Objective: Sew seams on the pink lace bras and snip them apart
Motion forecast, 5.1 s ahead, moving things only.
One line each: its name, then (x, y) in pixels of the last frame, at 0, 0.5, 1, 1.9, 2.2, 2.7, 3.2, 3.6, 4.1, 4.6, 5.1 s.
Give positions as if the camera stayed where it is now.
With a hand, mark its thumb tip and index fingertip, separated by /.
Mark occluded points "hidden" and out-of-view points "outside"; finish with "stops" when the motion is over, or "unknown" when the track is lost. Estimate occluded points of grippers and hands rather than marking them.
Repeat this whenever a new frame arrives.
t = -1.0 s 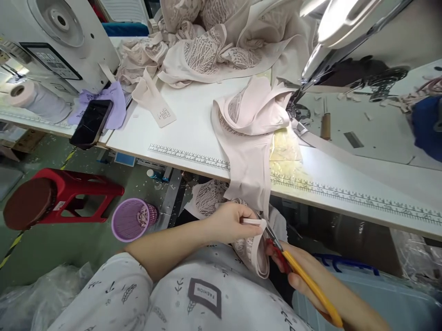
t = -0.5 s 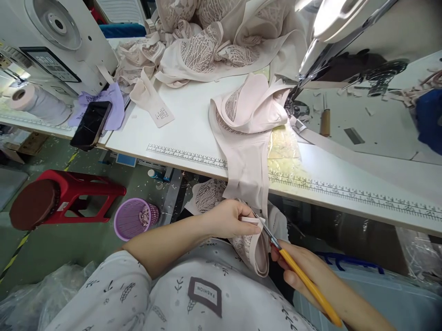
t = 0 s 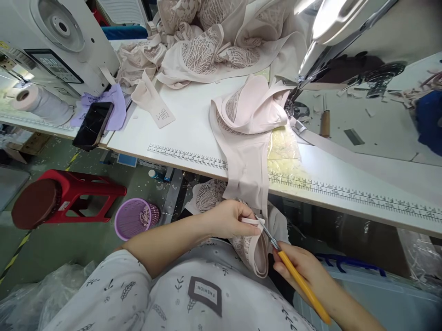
scissors with orange and red handles: (283, 257) (287, 274) (254, 266) hidden hidden hidden hidden (315, 226) (334, 233) (274, 234) (275, 256)
pink lace bra: (250, 245) (251, 235) (228, 225) (150, 274) (206, 243) (245, 228) (218, 199) stops
pink lace bra: (247, 118) (247, 118) (247, 118) (247, 118) (247, 118) (247, 118) (239, 147) (247, 181) (254, 210) (229, 213) (239, 247)
pink lace bra: (214, 52) (214, 52) (214, 52) (214, 52) (214, 52) (214, 52) (214, 52) (214, 52) (206, 61) (215, 95) (214, 124)
left hand: (263, 234)/(249, 232) (258, 228)/(246, 227) (230, 208)/(218, 210) (128, 243)/(132, 206) (179, 218)/(179, 191) (214, 224)/(217, 213) (243, 196)/(246, 195) (231, 205)/(256, 194) (210, 208)/(217, 201) (186, 208)/(190, 207) (228, 250)/(223, 240)
right hand: (269, 258)/(282, 268) (283, 267)/(277, 265) (265, 254)/(254, 255) unknown

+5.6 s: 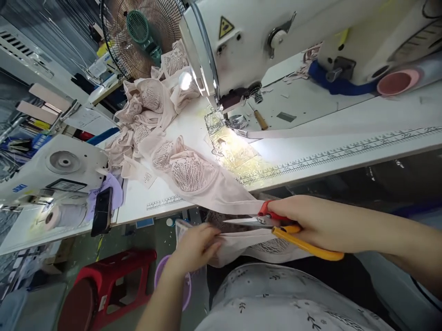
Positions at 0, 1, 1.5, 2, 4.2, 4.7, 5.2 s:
scissors with orange and red handles: (279, 243) (264, 217) (276, 212) (313, 260) (264, 243) (274, 237) (288, 229)
pink lace bra: (245, 245) (260, 247) (262, 247) (272, 239) (260, 258) (240, 254) (268, 252)
left hand: (223, 242)/(224, 238) (264, 232)/(252, 234) (260, 229)/(258, 231) (265, 228)/(257, 234) (243, 248)/(245, 245) (208, 244)/(215, 240) (248, 244)/(243, 215)

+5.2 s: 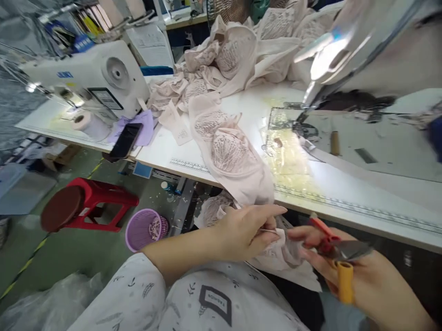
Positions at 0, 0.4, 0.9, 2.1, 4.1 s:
scissors with orange and red handles: (321, 247) (353, 249) (332, 253) (311, 250) hidden
pink lace bra: (276, 253) (284, 262) (271, 260) (256, 256) (269, 253)
left hand: (278, 238)/(286, 213) (298, 247)/(288, 230) (289, 233)/(275, 239) (275, 231)/(264, 232) (275, 239)/(259, 237)

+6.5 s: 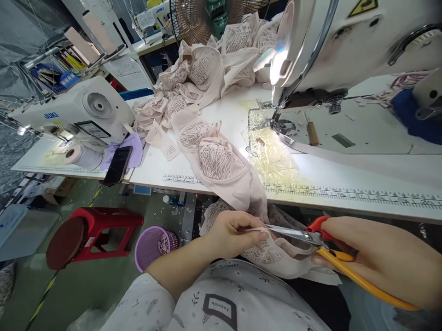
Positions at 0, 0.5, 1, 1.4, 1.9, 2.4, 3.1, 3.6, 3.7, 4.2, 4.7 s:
scissors with orange and red handles: (325, 245) (324, 249) (324, 243) (298, 245) (302, 245) (325, 246) (328, 254) (328, 256) (330, 254) (329, 259) (330, 264)
pink lace bra: (273, 255) (274, 254) (273, 253) (267, 251) (268, 254) (273, 256) (276, 256) (279, 256) (280, 256) (282, 258) (281, 260)
left hand: (272, 237)/(268, 240) (274, 241)/(270, 243) (275, 241)/(268, 242) (275, 239)/(269, 238) (275, 238)/(266, 237) (274, 240)/(271, 243) (274, 241)/(269, 243) (280, 243)/(274, 246) (280, 242)/(275, 247) (281, 243)/(272, 245) (279, 246)/(272, 248)
right hand: (310, 253)/(325, 251) (314, 254)/(334, 256) (304, 255)/(316, 249) (271, 236)/(286, 246) (269, 244)/(285, 246) (312, 255)/(330, 254) (314, 259)/(335, 262) (316, 263)/(332, 261) (317, 263)/(334, 260) (317, 265)/(334, 264) (317, 270)/(338, 274)

